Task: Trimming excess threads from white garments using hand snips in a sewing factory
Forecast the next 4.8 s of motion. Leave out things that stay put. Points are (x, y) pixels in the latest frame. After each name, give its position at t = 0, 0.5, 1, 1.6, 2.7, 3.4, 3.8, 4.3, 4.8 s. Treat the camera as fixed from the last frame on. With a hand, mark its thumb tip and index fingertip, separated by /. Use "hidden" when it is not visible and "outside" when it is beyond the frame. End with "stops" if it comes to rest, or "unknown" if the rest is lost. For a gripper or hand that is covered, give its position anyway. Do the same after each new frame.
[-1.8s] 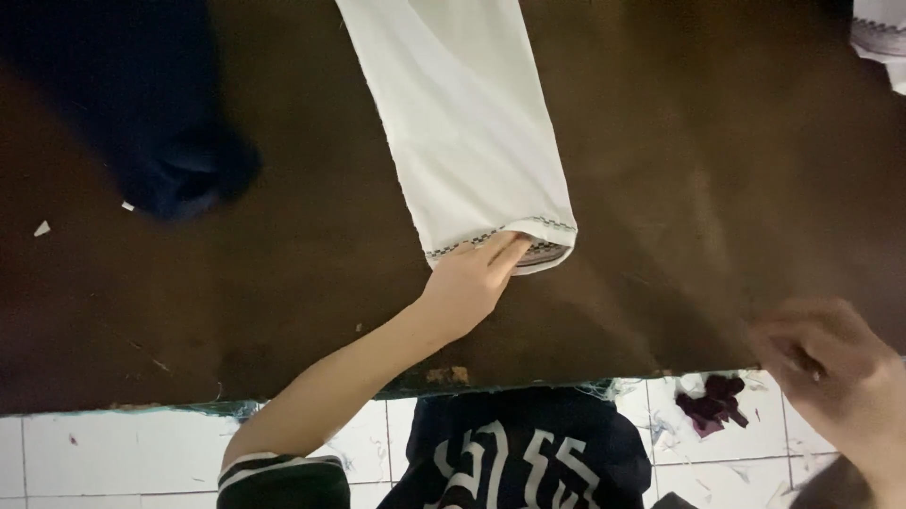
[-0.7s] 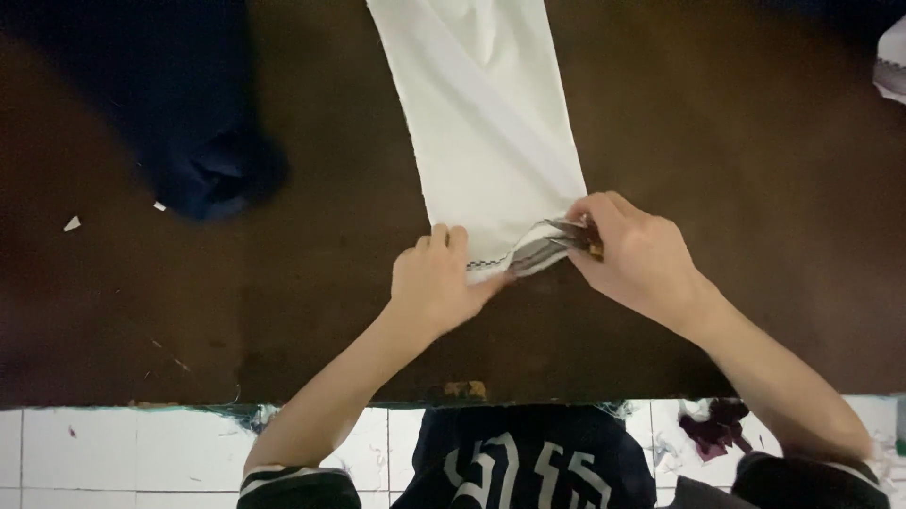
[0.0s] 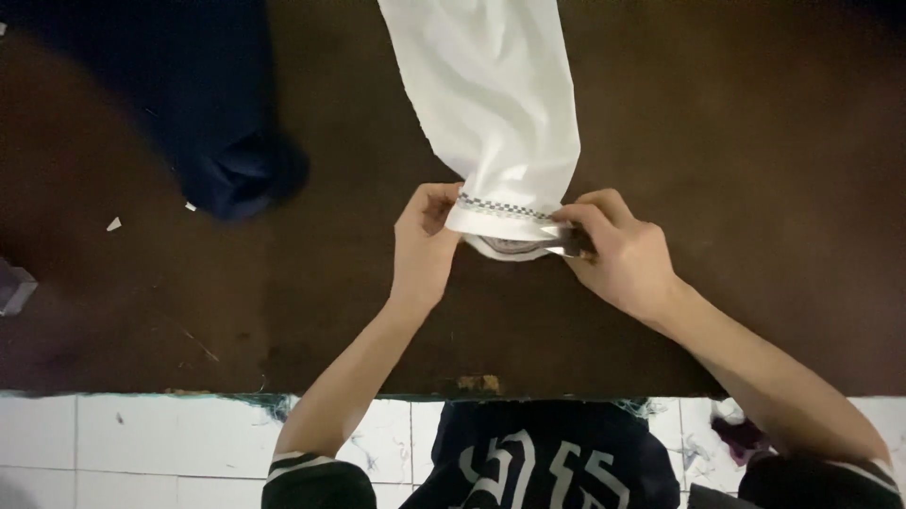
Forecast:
white garment with embroidered cuffs: (490, 106) (473, 115) (480, 112) (468, 107) (468, 117) (473, 119) (476, 119) (474, 71) (452, 36)
yellow-handled thread snips: (569, 242) (616, 218) (630, 202) (622, 208) (568, 250) (583, 258) (584, 260) (587, 256) (632, 218)
left hand: (471, 207)/(462, 202) (465, 187)/(476, 217) (491, 234)/(504, 216) (456, 194)/(458, 199) (421, 195)/(430, 197) (444, 194)/(460, 196) (443, 187)/(454, 199) (471, 192)/(470, 209) (406, 169)/(416, 170)
right hand: (572, 241)/(565, 219) (592, 202)/(590, 211) (602, 184)/(584, 163) (594, 201)/(590, 201) (532, 266)/(529, 254) (553, 252)/(551, 261) (557, 264)/(553, 272) (593, 262)/(596, 255) (627, 225)/(624, 209)

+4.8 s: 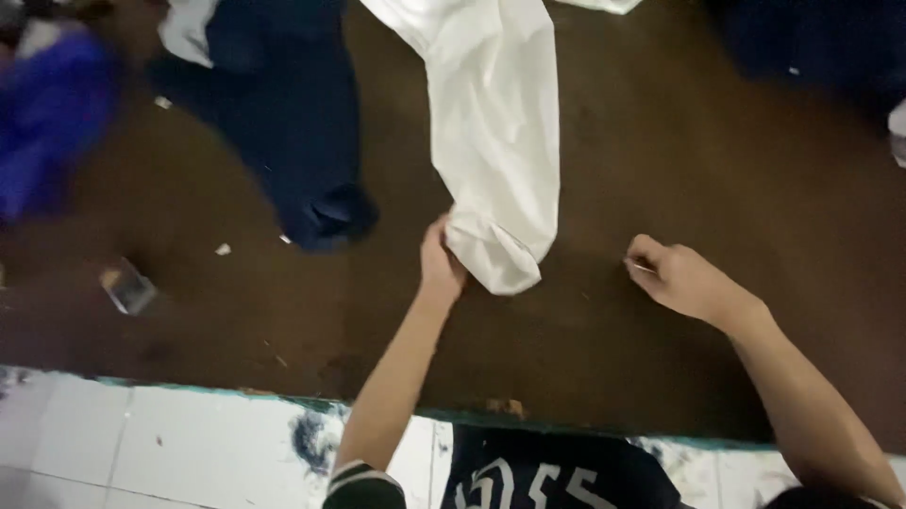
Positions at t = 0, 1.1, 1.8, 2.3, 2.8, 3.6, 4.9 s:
white garment with embroidered cuffs: (495, 120) (492, 163) (507, 168) (509, 46) (502, 42) (505, 96) (515, 18)
yellow-handled thread snips: (641, 266) (555, 308) (623, 324) (646, 204) (631, 228) (623, 245) (638, 180)
left hand: (453, 217)/(460, 218) (452, 249)/(468, 238) (508, 336)/(489, 299) (588, 217)/(587, 219) (565, 201)/(571, 227) (573, 234)/(567, 239) (601, 185)/(610, 175)
right hand: (637, 272)/(634, 258) (530, 318)/(522, 296) (600, 334)/(615, 351) (623, 204)/(632, 180) (595, 223)/(613, 242) (599, 240)/(598, 243) (629, 175)/(632, 155)

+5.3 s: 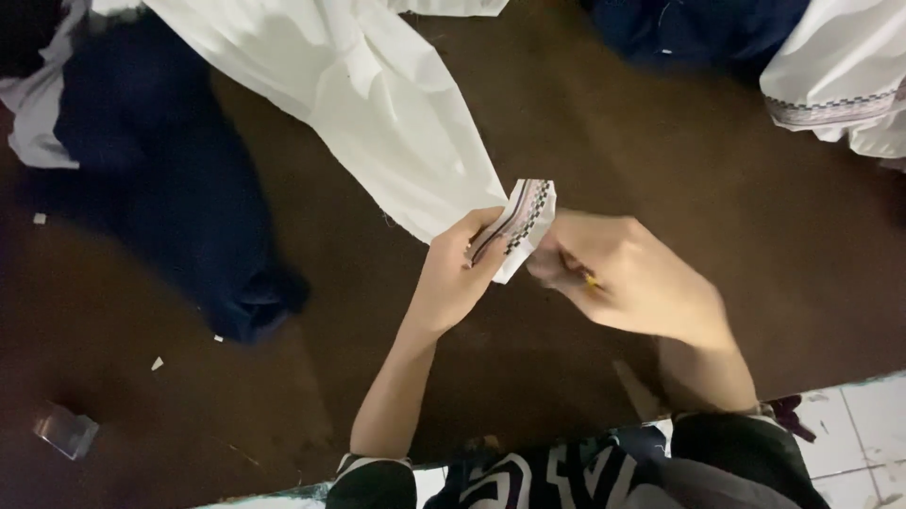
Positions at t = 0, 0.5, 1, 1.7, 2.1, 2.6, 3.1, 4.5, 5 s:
white garment with embroidered cuffs: (379, 113) (366, 109) (365, 109) (363, 100) (360, 99) (347, 112) (349, 123) (353, 118) (366, 124)
yellow-handled thread snips: (569, 266) (540, 237) (565, 258) (562, 247) (543, 246) (556, 239) (557, 243) (565, 264) (601, 233)
left hand: (501, 239)/(511, 221) (505, 243)/(511, 234) (482, 232)/(488, 226) (477, 234)/(486, 231) (479, 238)/(490, 235) (506, 247)/(517, 246) (362, 198)/(363, 189) (434, 253)/(402, 230) (549, 335)/(532, 303)
right hand: (549, 269)/(560, 272) (541, 231)/(527, 217) (541, 255)/(548, 260) (553, 261)/(554, 246) (536, 261)/(538, 246) (543, 252)/(538, 232) (554, 262)/(539, 247) (572, 276)/(557, 261) (583, 248)/(587, 240)

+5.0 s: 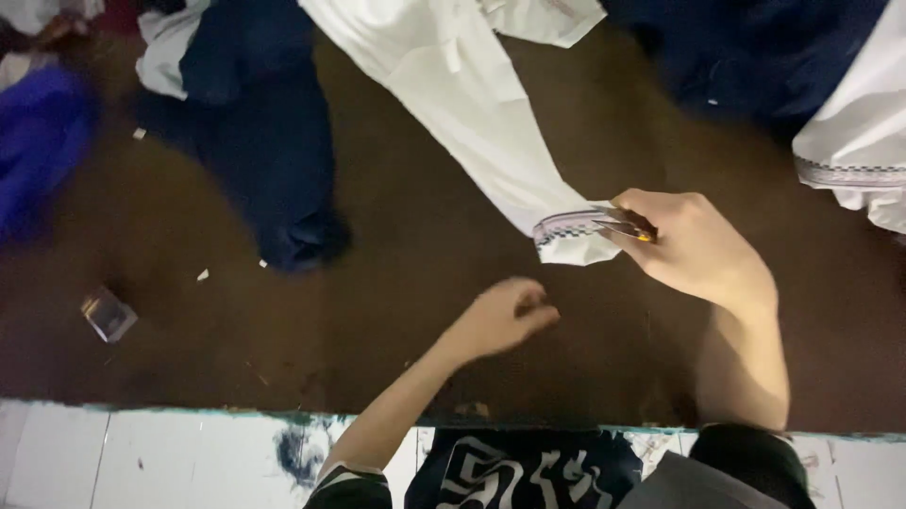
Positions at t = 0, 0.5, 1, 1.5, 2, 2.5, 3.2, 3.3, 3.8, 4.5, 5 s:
white garment with embroidered cuffs: (453, 92) (456, 106) (449, 101) (437, 71) (432, 56) (430, 67) (434, 57) (433, 58) (434, 62) (443, 71) (435, 73)
yellow-handled thread snips: (627, 225) (593, 216) (609, 191) (613, 184) (582, 213) (547, 223) (585, 213) (566, 230) (551, 227) (579, 254) (589, 207)
left hand: (560, 316)/(549, 292) (569, 313)/(539, 326) (565, 324)/(560, 302) (517, 205)/(524, 191) (525, 202)/(517, 200) (524, 205)/(519, 200) (527, 200)/(526, 191) (527, 205)/(518, 199) (532, 221)/(522, 216) (538, 240)/(533, 234) (519, 214)/(519, 214)
right hand: (608, 235)/(614, 230) (582, 224)/(579, 220) (588, 193)/(595, 206) (589, 188)/(597, 172) (561, 205)/(556, 193) (549, 212)/(545, 207) (570, 216)/(567, 200) (559, 223)/(550, 202) (545, 224)/(554, 216) (562, 256)/(563, 256) (578, 226)/(589, 205)

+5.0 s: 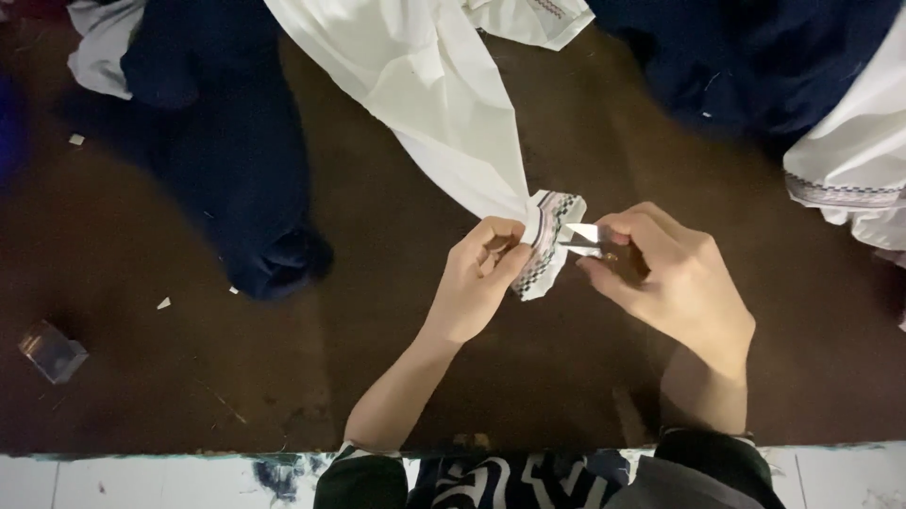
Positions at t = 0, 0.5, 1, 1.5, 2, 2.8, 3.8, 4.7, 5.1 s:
white garment with embroidered cuffs: (432, 96) (435, 94) (430, 87) (433, 89) (435, 78) (443, 82) (440, 78) (441, 84) (440, 86)
yellow-handled thread snips: (602, 245) (580, 256) (582, 266) (607, 252) (570, 256) (606, 240) (560, 243) (574, 248) (573, 252)
left hand: (525, 250)/(525, 250) (531, 255)/(536, 245) (528, 252)/(531, 229) (527, 255)/(534, 229) (534, 263)/(532, 249) (531, 246)/(545, 237) (532, 251)/(537, 255) (530, 253)/(538, 257) (520, 252)/(532, 253)
right hand: (589, 264)/(602, 244) (572, 278)/(586, 243) (580, 279)/(586, 254) (576, 275)/(591, 238) (569, 251)/(563, 244) (591, 252)/(603, 229) (556, 259)/(569, 234) (576, 255)/(576, 248) (577, 263)/(586, 253)

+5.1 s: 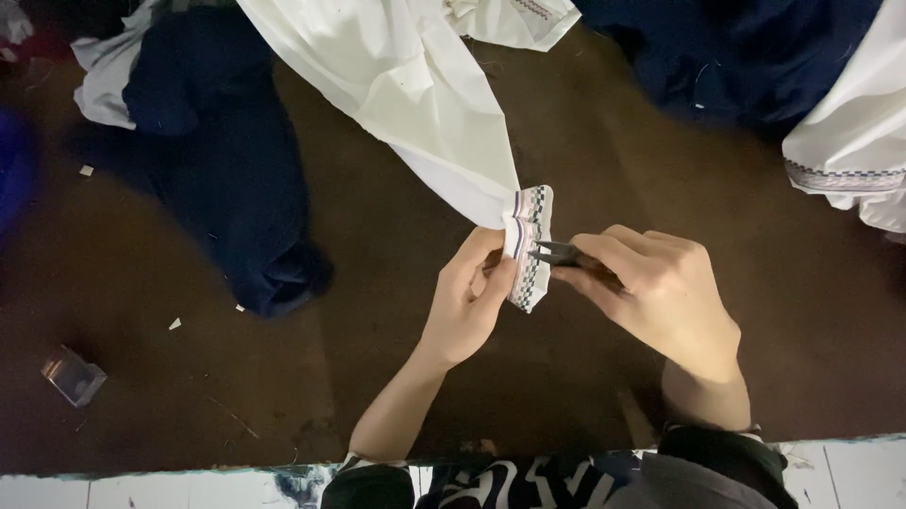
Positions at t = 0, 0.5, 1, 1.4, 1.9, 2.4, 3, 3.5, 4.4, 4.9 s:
white garment with embroidered cuffs: (418, 99) (416, 96) (417, 100) (417, 101) (447, 153) (453, 178) (455, 181) (456, 188) stops
yellow-handled thread snips: (563, 254) (564, 252) (552, 265) (545, 265) (544, 271) (547, 279) (550, 279) (548, 282) (547, 287) (556, 279)
left hand: (509, 257)/(521, 258) (515, 259)/(518, 267) (510, 256)/(509, 282) (511, 256)/(511, 285) (509, 267)/(517, 274) (513, 271)/(519, 273) (511, 272)/(523, 272) (512, 275)/(515, 284) stops
right hand: (568, 265)/(575, 254) (563, 266)/(573, 251) (547, 273)/(555, 258) (541, 278)/(553, 263) (531, 280)/(538, 275) (537, 286)/(543, 282) (538, 287)/(547, 273) (541, 289)/(551, 276) (540, 295)/(552, 281) (547, 284)/(557, 280)

